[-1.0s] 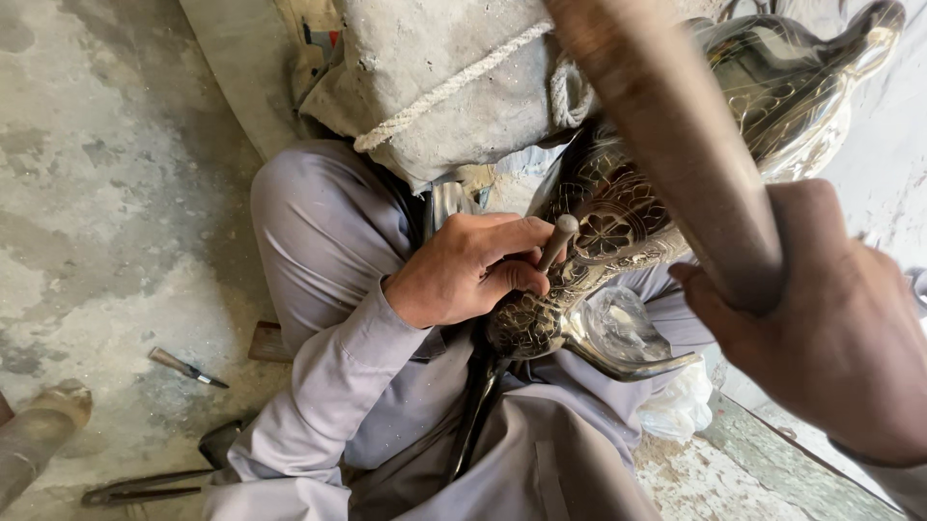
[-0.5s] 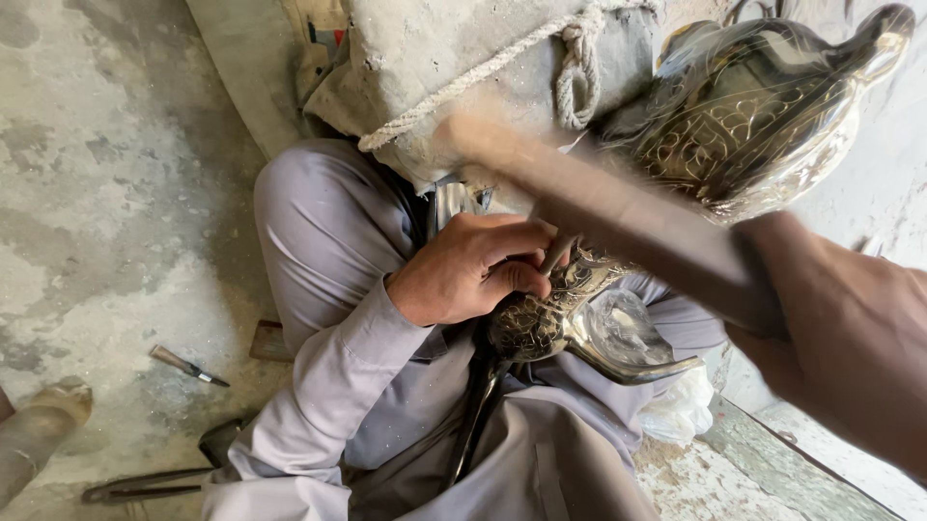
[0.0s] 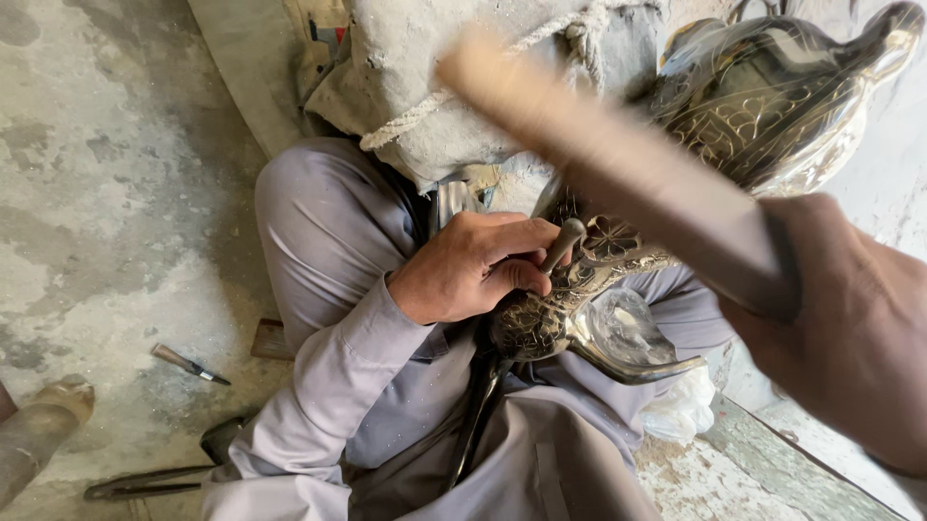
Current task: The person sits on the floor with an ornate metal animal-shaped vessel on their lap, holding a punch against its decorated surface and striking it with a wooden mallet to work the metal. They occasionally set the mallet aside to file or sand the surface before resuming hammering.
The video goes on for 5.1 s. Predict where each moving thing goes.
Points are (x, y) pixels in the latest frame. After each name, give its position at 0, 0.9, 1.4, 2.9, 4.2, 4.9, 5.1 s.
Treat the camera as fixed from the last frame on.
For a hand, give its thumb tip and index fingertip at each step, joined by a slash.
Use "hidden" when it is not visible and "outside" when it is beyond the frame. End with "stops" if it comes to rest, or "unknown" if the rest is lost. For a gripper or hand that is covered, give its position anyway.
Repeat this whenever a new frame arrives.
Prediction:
wooden mallet stick: (623, 177) (660, 145) (652, 172) (799, 186) (732, 217) (724, 202) (765, 196)
metal punch: (559, 249) (555, 252) (486, 223) (551, 261) (552, 262) (552, 257) (539, 255)
left hand: (551, 286)/(558, 252) (547, 282)/(553, 246) (508, 243)/(503, 223) (574, 279)/(551, 249) (574, 282)/(552, 243) (576, 281)/(547, 247) (570, 280)/(542, 251)
right hand: (722, 302)/(759, 232) (712, 286)/(782, 225) (731, 297)/(781, 238) (896, 220)/(881, 158) (785, 240)/(758, 191) (801, 252)/(803, 187) (804, 264)/(831, 175)

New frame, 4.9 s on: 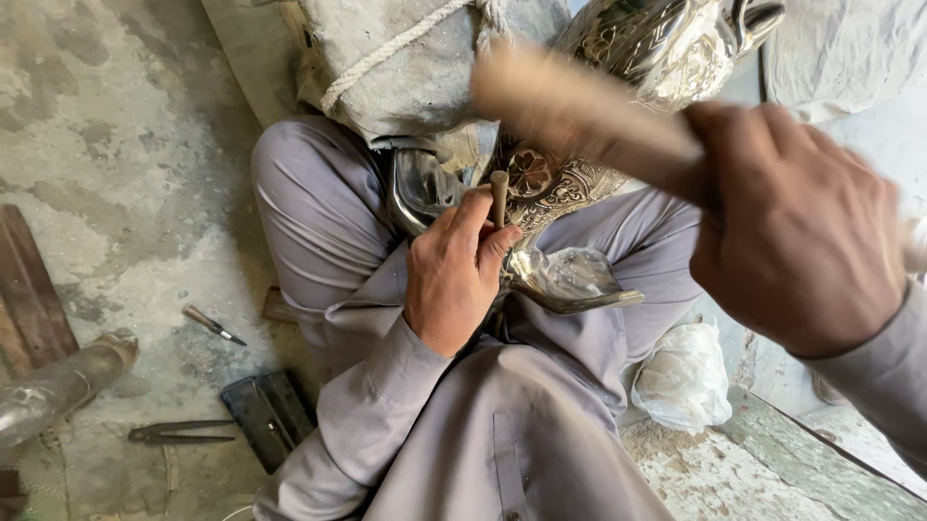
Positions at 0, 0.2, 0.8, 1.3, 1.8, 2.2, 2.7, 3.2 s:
wooden mallet stick: (645, 142) (653, 118) (664, 116) (627, 149) (620, 149) (633, 108) (615, 145) (627, 168)
right hand: (719, 181)/(711, 118) (699, 179)/(701, 90) (771, 155)/(726, 64) (709, 167)/(684, 108) (718, 151)/(666, 100) (713, 163)/(691, 79) (718, 182)/(689, 108) (717, 187)/(692, 119)

